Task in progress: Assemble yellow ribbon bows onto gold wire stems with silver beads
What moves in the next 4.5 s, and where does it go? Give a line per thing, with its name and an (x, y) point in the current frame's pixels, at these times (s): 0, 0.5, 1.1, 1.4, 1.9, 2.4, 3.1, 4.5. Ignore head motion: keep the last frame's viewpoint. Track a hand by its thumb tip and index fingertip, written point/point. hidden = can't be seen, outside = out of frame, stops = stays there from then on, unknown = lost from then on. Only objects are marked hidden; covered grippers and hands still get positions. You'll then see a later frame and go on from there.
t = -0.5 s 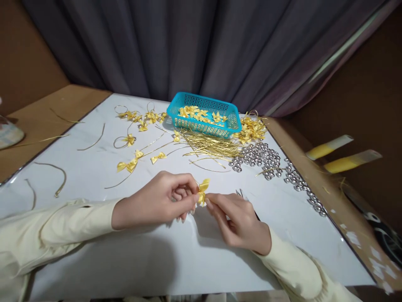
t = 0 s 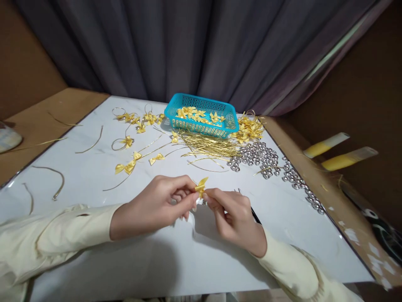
yellow ribbon bow with gold wire: (201, 188) (200, 191) (204, 188) (203, 189) (201, 195) (197, 187) (198, 196) (201, 184)
left hand: (197, 196)/(197, 203) (194, 198)/(196, 206) (196, 194)/(199, 206) (196, 195)/(199, 201) (192, 195)/(199, 204) (198, 190)/(191, 203) (202, 190)/(193, 213) (204, 183)/(193, 205)
right hand: (215, 202)/(205, 207) (213, 202)/(205, 210) (208, 197)/(209, 211) (205, 196)/(205, 208) (201, 199)/(197, 211) (207, 198)/(206, 210) (208, 202)/(206, 214) (210, 202)/(210, 200)

